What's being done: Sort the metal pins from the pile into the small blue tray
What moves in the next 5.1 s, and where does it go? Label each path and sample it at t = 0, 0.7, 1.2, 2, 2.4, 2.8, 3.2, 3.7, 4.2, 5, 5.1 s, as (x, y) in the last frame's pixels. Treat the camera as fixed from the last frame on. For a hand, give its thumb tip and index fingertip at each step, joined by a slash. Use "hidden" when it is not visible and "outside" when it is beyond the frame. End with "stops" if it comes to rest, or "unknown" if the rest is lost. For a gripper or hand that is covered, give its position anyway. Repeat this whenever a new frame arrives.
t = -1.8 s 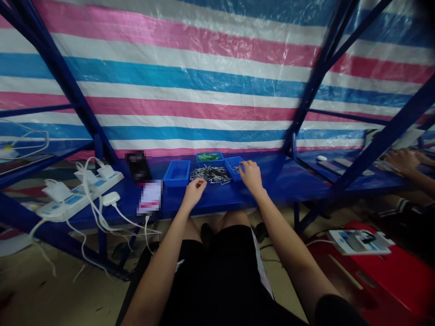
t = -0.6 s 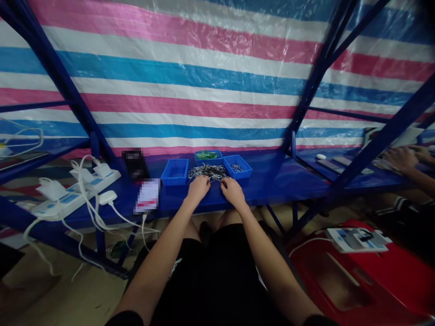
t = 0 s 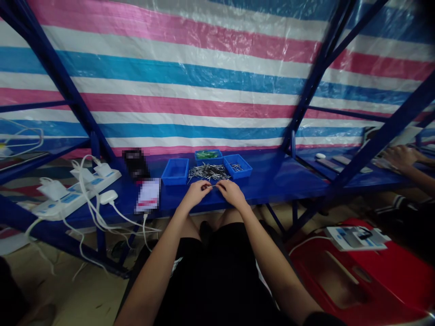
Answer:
metal pin: (213, 186) (212, 185) (212, 183) (211, 184) (212, 185) (211, 185) (212, 185) (229, 172) hidden hidden hidden
right hand: (218, 186)/(216, 186) (214, 184)/(214, 189) (216, 184)/(213, 180) (215, 186)/(213, 183) (215, 187)/(212, 185) (213, 189)/(211, 189) (215, 188)/(212, 188) (231, 175)/(230, 172) (226, 183)/(224, 178) stops

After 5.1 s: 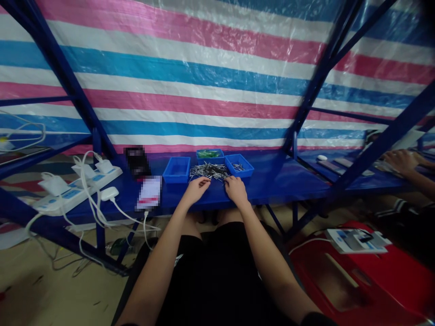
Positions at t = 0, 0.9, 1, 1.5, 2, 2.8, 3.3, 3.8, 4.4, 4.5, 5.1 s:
metal pin: hidden (214, 181) (214, 183) (212, 183) (212, 182) (211, 181) (215, 185) (236, 162) hidden hidden hidden
right hand: (227, 183)/(224, 180) (218, 182)/(219, 183) (215, 185)/(217, 185) (217, 183)/(215, 181) (214, 186)/(211, 187) (213, 186)/(212, 187) (219, 182)/(216, 181) (238, 165)/(236, 163) (219, 175)/(219, 177) (222, 174)/(221, 175) (215, 183)/(213, 184)

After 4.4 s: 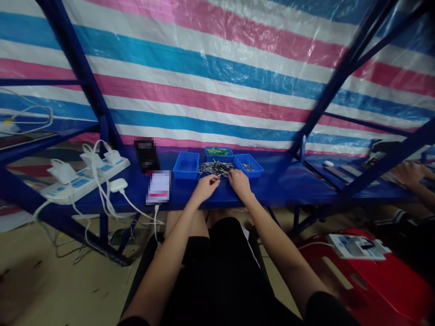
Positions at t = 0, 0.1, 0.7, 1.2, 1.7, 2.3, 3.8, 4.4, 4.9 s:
metal pin: hidden hidden (223, 180) (222, 181) (223, 180) (223, 181) (241, 170) hidden hidden
right hand: (230, 174)/(229, 176) (233, 173)/(232, 174) (227, 181)/(224, 183) (226, 183)/(224, 179) (227, 181)/(224, 183) (226, 182)/(223, 180) (242, 171)/(240, 168) (225, 178)/(225, 178) (226, 176)/(228, 176)

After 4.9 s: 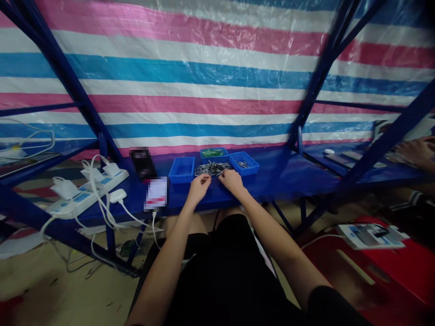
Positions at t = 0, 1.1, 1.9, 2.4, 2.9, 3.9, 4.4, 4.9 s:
right hand: (221, 175)/(223, 176) (220, 184)/(218, 185) (220, 182)/(217, 182) (218, 185)/(217, 188) (221, 182)/(218, 182) (238, 155)/(240, 152) (222, 173)/(221, 172) (224, 166)/(220, 164)

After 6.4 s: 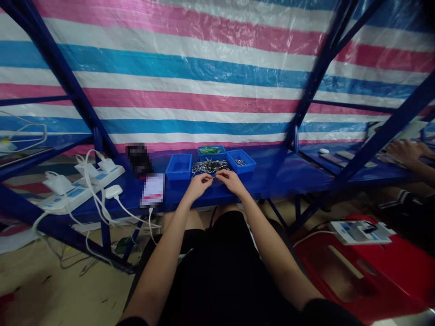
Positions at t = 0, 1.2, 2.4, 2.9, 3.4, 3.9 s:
metal pin: (214, 177) (214, 177) (212, 176) (213, 177) (223, 171) (243, 152)
left hand: (214, 181)/(214, 181) (213, 180)/(214, 180) (212, 178)/(212, 178) (212, 178)/(212, 179) (206, 173)/(207, 173) (203, 172)/(203, 172)
right hand: (218, 177)/(216, 176) (217, 179)/(214, 174) (216, 178)/(214, 175) (215, 181)/(212, 179) (226, 170)/(224, 171) (243, 151)/(243, 153)

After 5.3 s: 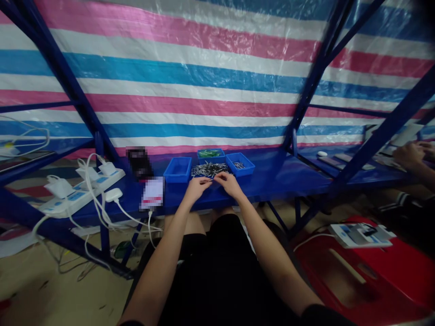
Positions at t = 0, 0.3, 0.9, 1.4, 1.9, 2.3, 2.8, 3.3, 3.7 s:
metal pin: (213, 179) (211, 179) (214, 180) (212, 181) (212, 178) (212, 178) (220, 158) hidden hidden
right hand: (215, 179)/(214, 179) (214, 180)/(213, 182) (215, 179)/(215, 181) (212, 182)/(212, 185) (216, 178)/(215, 181) (213, 177)/(213, 183) (222, 160)/(220, 162) (222, 171)/(221, 170) (218, 174)/(217, 174)

